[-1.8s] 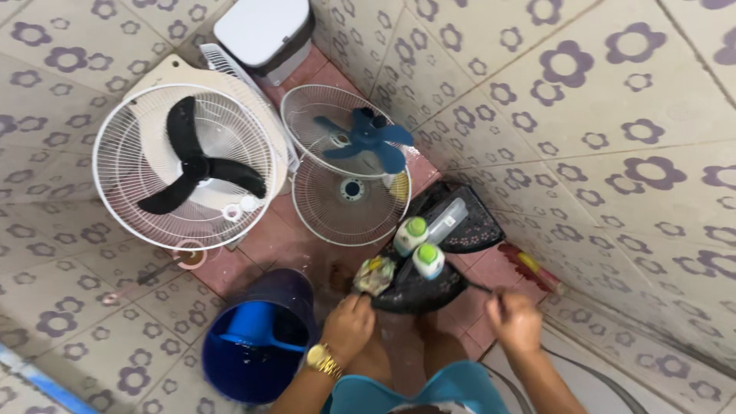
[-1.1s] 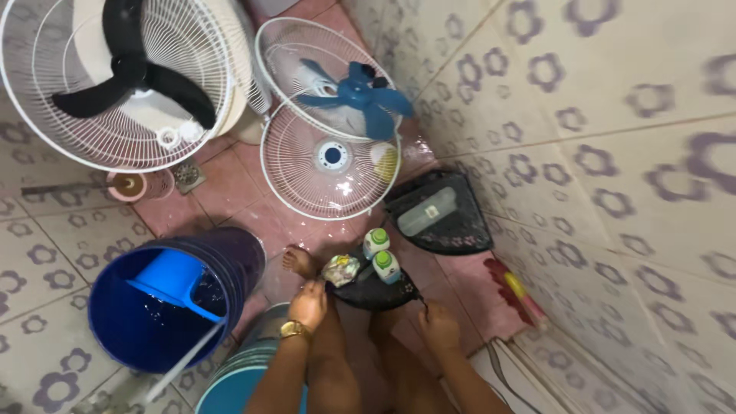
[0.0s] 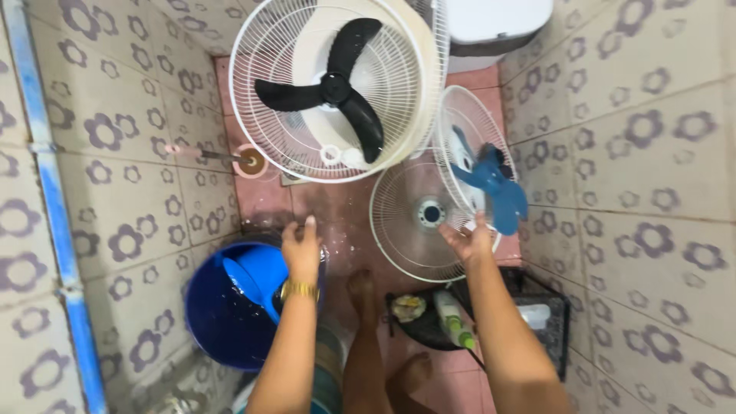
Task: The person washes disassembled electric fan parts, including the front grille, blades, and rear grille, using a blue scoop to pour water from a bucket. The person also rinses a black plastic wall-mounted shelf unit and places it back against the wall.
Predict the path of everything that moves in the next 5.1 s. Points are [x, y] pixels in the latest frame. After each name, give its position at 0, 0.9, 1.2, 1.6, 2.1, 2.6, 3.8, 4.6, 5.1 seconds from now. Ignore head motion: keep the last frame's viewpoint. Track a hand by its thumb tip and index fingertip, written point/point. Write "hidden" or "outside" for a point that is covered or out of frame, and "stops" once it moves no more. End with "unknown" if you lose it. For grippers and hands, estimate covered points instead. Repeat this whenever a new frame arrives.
white wire fan rear grille: [471, 161] [474, 223] [469, 222] [405, 188] [405, 188] [405, 188] [405, 188] [405, 188] [431, 214]
blue five-blade fan propeller: [491, 181] [488, 225] [483, 223] [468, 214] [468, 214] [468, 214] [468, 214] [468, 214] [424, 227]
black fan blade knob: hidden [514, 214] [513, 215] [446, 198] [446, 198] [446, 198] [446, 198] [446, 198] [459, 220]
large white fan front grille with logo hub: [437, 63] [437, 63] [437, 63] [468, 88] [513, 87] [441, 91] [381, 85] [357, 150] [357, 150]
left hand: [311, 222]/[301, 223] [341, 174]/[330, 172] [338, 203]/[327, 199] [345, 228]/[339, 226] [322, 172]/[312, 157] [292, 157]/[307, 164] [333, 144]/[316, 150] [330, 200]/[320, 202] [360, 244]/[356, 239]
right hand: [480, 211]/[461, 223] [438, 274]/[434, 265] [434, 269]/[419, 268] [451, 117]/[480, 103] [511, 124]/[529, 108] [443, 172]/[448, 143] [464, 122]/[478, 119] [497, 206]/[502, 208] [477, 270]/[483, 270]

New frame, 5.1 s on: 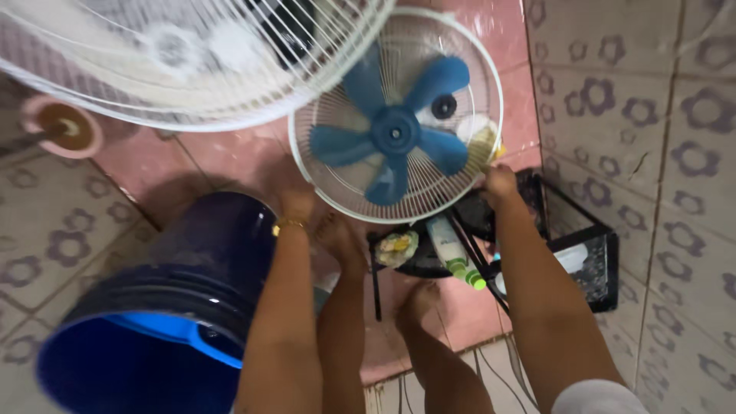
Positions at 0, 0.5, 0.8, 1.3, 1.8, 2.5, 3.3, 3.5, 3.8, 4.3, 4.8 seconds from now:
white wire fan rear grille: [396, 117] [406, 124] [401, 129] [397, 208] [497, 292] [483, 249] outside outside outside stops
blue five-blade fan propeller: [394, 132] [406, 130] [403, 140] [402, 209] [516, 310] [571, 383] outside outside outside stops
black fan blade knob: [444, 107] [454, 108] [451, 115] [450, 166] [630, 260] outside hidden hidden hidden hidden hidden
blue plastic water scoop: [155, 331] [155, 331] [155, 331] [155, 331] [155, 331] [155, 331] [155, 331] [155, 331] [155, 331] [149, 320] [144, 313]
left hand: [312, 182]/[304, 177] [313, 167]/[308, 153] [310, 188]/[303, 179] [312, 294]/[296, 254] [346, 405]/[329, 333] outside/[267, 402] [39, 147]/outside [43, 116]/outside [62, 184]/[65, 163] [201, 348]/[195, 349] [186, 331]/[205, 316]
right hand: [482, 168]/[490, 164] [494, 168]/[500, 166] [491, 171]/[501, 166] [515, 199]/[523, 191] [580, 256]/[604, 216] outside [609, 292]/[609, 289] [529, 262]/[532, 260] [473, 250]/[475, 246] [385, 260]/[385, 245] [369, 254]/[373, 238]

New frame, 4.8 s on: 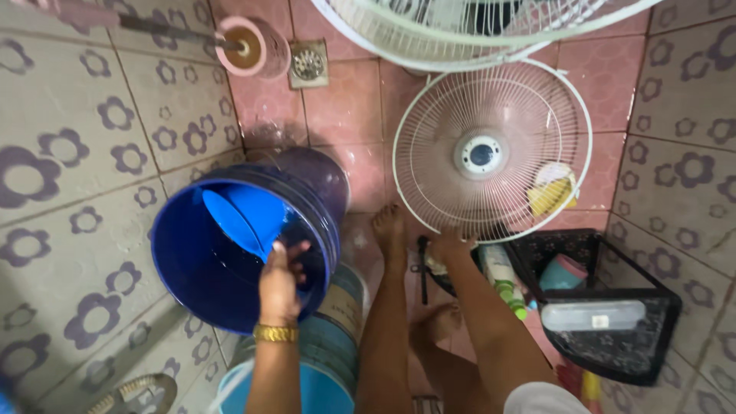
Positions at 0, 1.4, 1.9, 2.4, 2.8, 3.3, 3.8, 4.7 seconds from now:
white fan front grille with blue hub: [489, 154] [535, 174] [504, 184] [487, 191] [551, 156] outside outside outside
blue plastic water scoop: [247, 219] [232, 220] [285, 301] [283, 311] [261, 284] [285, 248] stops
left hand: [276, 247]/[291, 241] [263, 220]/[277, 230] [363, 371]/[359, 368] outside/[341, 401] [314, 313]/[313, 313] [326, 196]/[300, 163] outside outside
right hand: [429, 246]/[435, 234] [659, 222]/[659, 225] [564, 230]/[565, 217] [494, 221]/[486, 206] outside outside unknown

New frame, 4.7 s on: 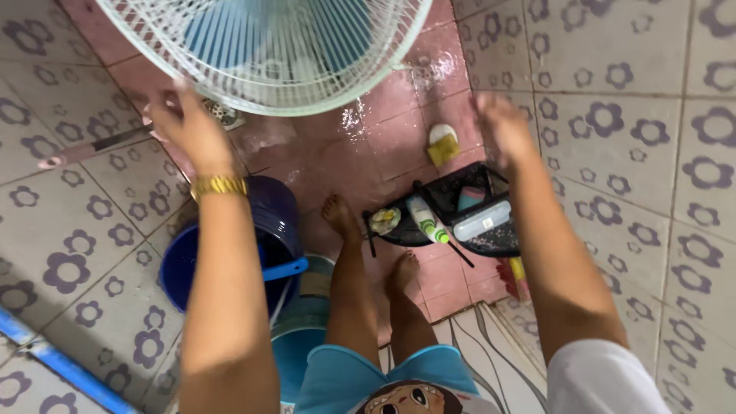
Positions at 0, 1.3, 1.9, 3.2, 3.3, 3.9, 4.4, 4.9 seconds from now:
black corner shelf tier with legs: [403, 225] [422, 217] [424, 212] [416, 205] [414, 204] [407, 207] stops
black floral corner shelf top tray: [489, 230] [500, 220] [509, 264] [514, 269] [512, 268] [515, 264] [503, 257] [502, 256]
black floral corner shelf tier with posts: [460, 193] [489, 190] [487, 216] stops
white bottle with green cap: [421, 215] [431, 204] [428, 199] stops
white bottle with green cap: [435, 231] [444, 222] [444, 212] [437, 217] [429, 215] stops
crumpled colorful plastic packet: [384, 220] [402, 210] [400, 212] [399, 186] [400, 177] stops
clear oblong plastic case: [482, 221] [477, 209] [499, 253] [506, 256] [503, 254] [508, 249] [497, 244] [494, 235]
left hand: [182, 83]/[164, 86] [382, 236]/[367, 228] [385, 244]/[379, 242] [395, 201]/[388, 189] [400, 196]/[394, 182] [408, 277]/[401, 271] [414, 283]/[410, 278] [406, 279]/[404, 274]
right hand: [483, 99]/[476, 101] [500, 248]/[497, 242] [503, 284]/[499, 277] [506, 289]/[500, 279] [506, 287]/[502, 277] [505, 281]/[502, 273] [497, 279]/[495, 274] [495, 276]/[491, 268]

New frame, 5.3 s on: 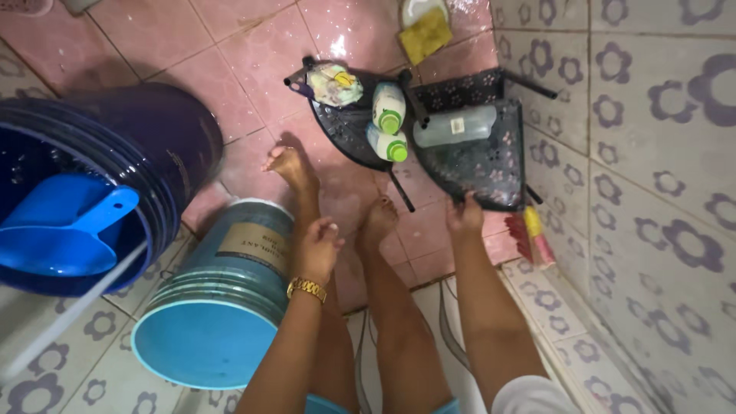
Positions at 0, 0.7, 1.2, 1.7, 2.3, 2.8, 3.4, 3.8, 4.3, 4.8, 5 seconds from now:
black floral corner shelf top tray: [475, 152] [442, 148] stops
white bottle with green cap: [389, 108] [389, 108] [389, 108] [389, 108] [389, 108] [369, 121] [358, 133] [358, 79] [412, 41] [418, 68] [418, 68]
white bottle with green cap: [388, 143] [388, 143] [388, 143] [388, 143] [388, 143] [359, 153] [376, 165] [351, 154] [346, 68] [353, 76] [353, 76]
crumpled colorful plastic packet: [333, 84] [333, 84] [333, 84] [333, 84] [333, 84] [333, 84] [333, 84] [333, 84] [333, 84] [301, 95] [299, 82]
clear oblong plastic case: [454, 125] [432, 120] [432, 120] [432, 120] [432, 120] [432, 120] [432, 120] [432, 120] [432, 120] [424, 119] [431, 113]
left hand: [333, 226]/[333, 220] [308, 243]/[308, 233] [236, 271]/[237, 264] [228, 271]/[234, 268] [335, 241]/[333, 236] [352, 178]/[341, 161] [382, 181]/[376, 155] [359, 153]/[345, 140] [363, 65]/[339, 43] [349, 85]/[339, 76] [338, 93]/[336, 82]
right hand: [472, 189]/[470, 181] [428, 186]/[423, 184] [365, 220]/[368, 217] [344, 215]/[340, 204] [375, 198]/[382, 155] [367, 164]/[356, 142] [359, 145]/[355, 136] [395, 67]/[388, 40] outside [436, 144]/[445, 112] [444, 133]/[455, 107]

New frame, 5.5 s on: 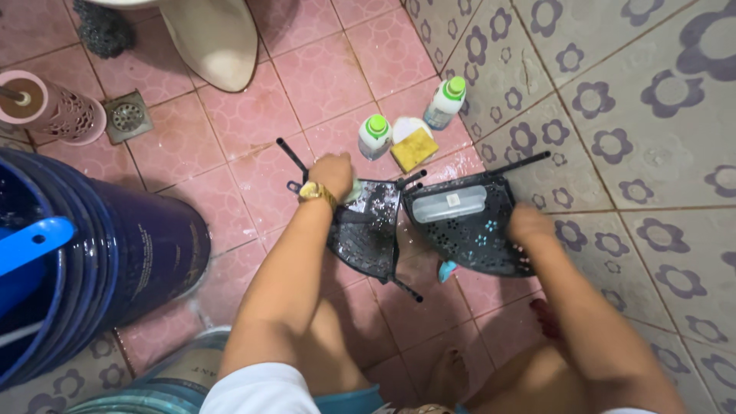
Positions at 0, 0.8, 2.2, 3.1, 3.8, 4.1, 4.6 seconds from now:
black floral corner shelf top tray: [469, 225] [524, 209] [404, 46] [383, 43] stops
crumpled colorful plastic packet: [350, 189] [338, 113] [341, 100] stops
clear oblong plastic case: [449, 204] [484, 172] [317, 57] stops
teal and pink spray bottle: [447, 270] [447, 270] [447, 270] [477, 205] [456, 108] [452, 123] [452, 123]
dark purple scrub brush: [297, 189] [297, 189] [300, 174] [335, 185] [342, 67] [375, 51] [383, 47]
left hand: [347, 167]/[344, 165] [329, 117]/[328, 115] [353, 202]/[345, 190] [345, 202]/[352, 183] [351, 73]/[334, 69] [347, 47]/[336, 36] [380, 144]/[381, 144]
right hand: [516, 224]/[520, 216] [595, 220]/[597, 179] [436, 70]/[435, 78] [445, 238]/[443, 229] [473, 101]/[486, 89] [455, 161]/[454, 161] [405, 217]/[417, 216]

